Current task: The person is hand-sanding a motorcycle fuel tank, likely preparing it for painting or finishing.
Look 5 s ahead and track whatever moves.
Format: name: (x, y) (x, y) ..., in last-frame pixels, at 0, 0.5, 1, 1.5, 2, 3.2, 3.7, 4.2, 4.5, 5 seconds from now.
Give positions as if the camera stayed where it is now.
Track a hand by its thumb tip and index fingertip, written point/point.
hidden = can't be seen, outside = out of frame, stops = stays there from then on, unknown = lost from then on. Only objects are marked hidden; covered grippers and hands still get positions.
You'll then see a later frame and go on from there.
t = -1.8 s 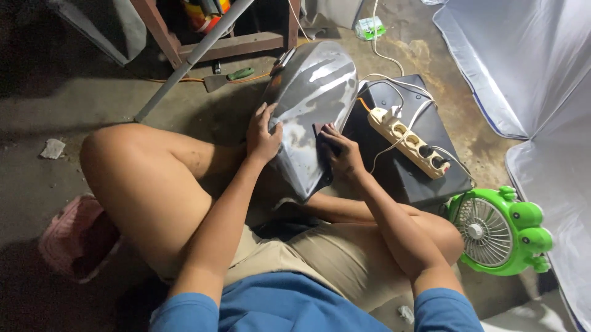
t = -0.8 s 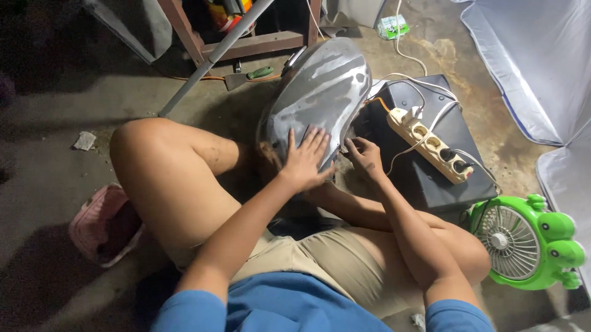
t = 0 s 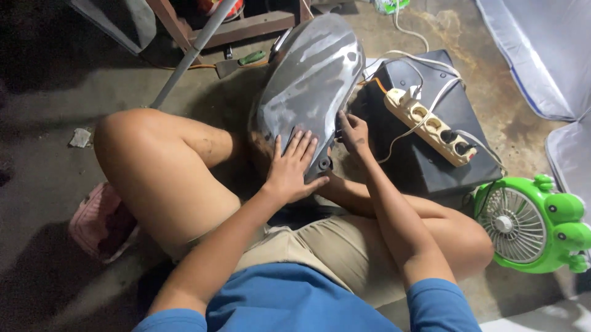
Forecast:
dark piece of sandpaper: (301, 141) (308, 126) (307, 129) (309, 119) (305, 115) (305, 133) (304, 127) (307, 116) (300, 138) (302, 135)
left hand: (329, 178)/(316, 138) (336, 166)/(321, 126) (335, 169)/(321, 129) (338, 155)/(324, 119) (335, 149)/(320, 116) (335, 169)/(321, 132) (333, 160)/(319, 126) (335, 154)/(321, 119) (329, 175)/(318, 136) (330, 174)/(320, 136)
right hand: (341, 110)/(337, 122) (352, 117)/(355, 135) (348, 125)/(353, 135) (341, 113)/(336, 131) (343, 111)/(333, 124) (345, 109)/(333, 116) (344, 109)/(333, 119) (344, 108)/(333, 116) stops

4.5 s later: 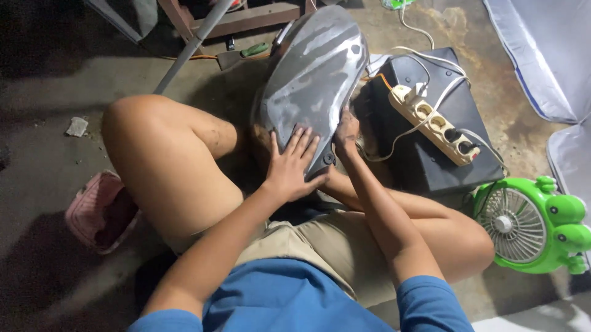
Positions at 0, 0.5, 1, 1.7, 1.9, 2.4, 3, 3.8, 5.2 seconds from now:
dark piece of sandpaper: (302, 138) (303, 135) (310, 133) (313, 128) (310, 134) (312, 126) (311, 139) (317, 131) (312, 136)
left hand: (331, 175)/(319, 136) (331, 175)/(321, 136) (338, 169)/(326, 130) (344, 168)/(327, 129) (341, 172)/(327, 133) (342, 161)/(327, 125) (341, 175)/(326, 139) (347, 169)/(330, 131) (341, 178)/(330, 134)

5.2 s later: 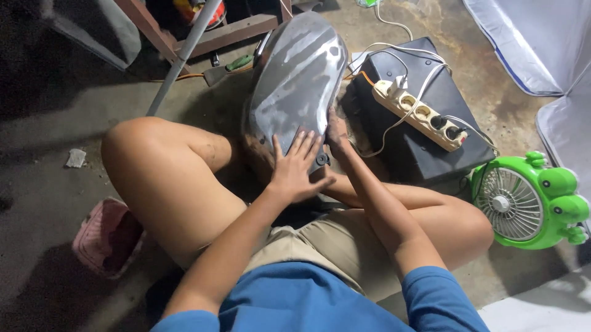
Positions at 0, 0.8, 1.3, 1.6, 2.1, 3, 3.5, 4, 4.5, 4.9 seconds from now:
dark piece of sandpaper: (304, 142) (308, 133) (305, 132) (305, 124) (305, 129) (301, 133) (302, 140) stops
left hand: (335, 180)/(321, 139) (340, 170)/(324, 131) (339, 170)/(319, 132) (341, 160)/(318, 123) (346, 171)/(319, 127) (341, 177)/(315, 132) (342, 182)/(317, 135) (339, 184)/(316, 139) (337, 178)/(313, 136) (339, 184)/(315, 141)

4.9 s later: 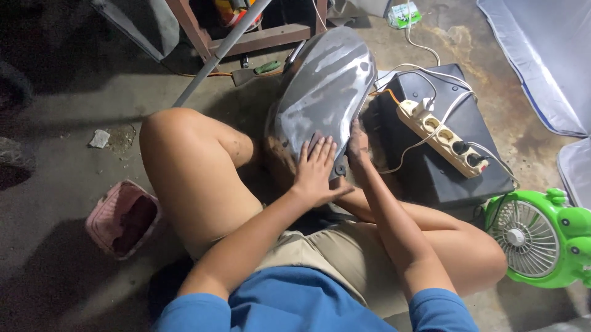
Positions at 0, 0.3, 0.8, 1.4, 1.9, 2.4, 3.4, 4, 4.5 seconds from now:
dark piece of sandpaper: (319, 145) (315, 138) (314, 142) (315, 144) (308, 130) (308, 126) (311, 144) (305, 135) (301, 132)
left hand: (354, 191)/(334, 145) (352, 178)/(328, 136) (351, 182)/(329, 141) (348, 178)/(329, 140) (345, 167)/(324, 131) (341, 164)/(321, 126) (346, 183)/(324, 142) (341, 168)/(318, 132) (340, 165)/(315, 131)

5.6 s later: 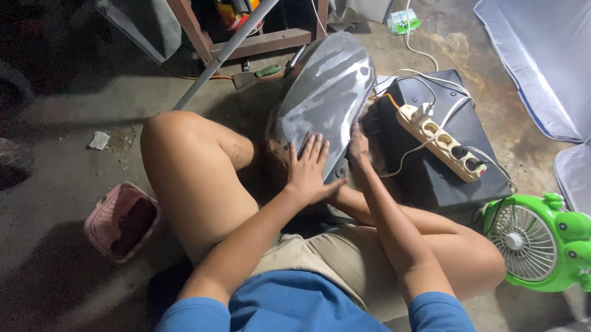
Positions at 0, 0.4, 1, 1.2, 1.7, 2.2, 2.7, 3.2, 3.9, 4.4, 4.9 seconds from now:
dark piece of sandpaper: (313, 145) (316, 147) (306, 129) (310, 142) (311, 143) (314, 140) (320, 134) (318, 138) (323, 137) (323, 133) (315, 135)
left hand: (346, 181)/(326, 142) (349, 184)/(328, 146) (342, 164)/(320, 130) (345, 176)/(322, 138) (345, 178)/(324, 140) (349, 173)/(329, 136) (353, 168)/(334, 132) (351, 175)/(333, 137) (356, 179)/(338, 139) (357, 174)/(339, 136) (347, 173)/(328, 136)

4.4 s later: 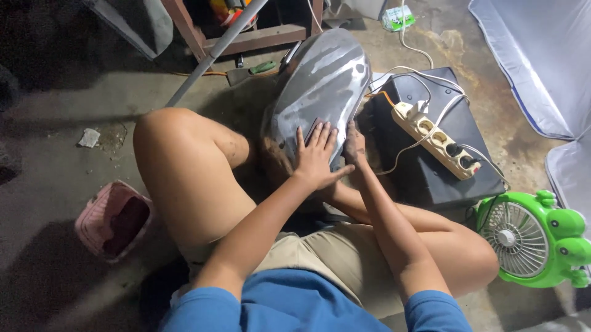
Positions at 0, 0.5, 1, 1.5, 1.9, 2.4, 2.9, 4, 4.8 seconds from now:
dark piece of sandpaper: (319, 132) (311, 133) (299, 138) (306, 136) (307, 141) (306, 129) (307, 127) (311, 144) (319, 136)
left hand: (354, 172)/(335, 134) (344, 171)/(325, 134) (336, 170)/(313, 133) (340, 169)/(319, 132) (340, 175)/(321, 138) (340, 163)/(321, 129) (339, 162)/(320, 127) (345, 182)/(323, 142) (353, 180)/(332, 137)

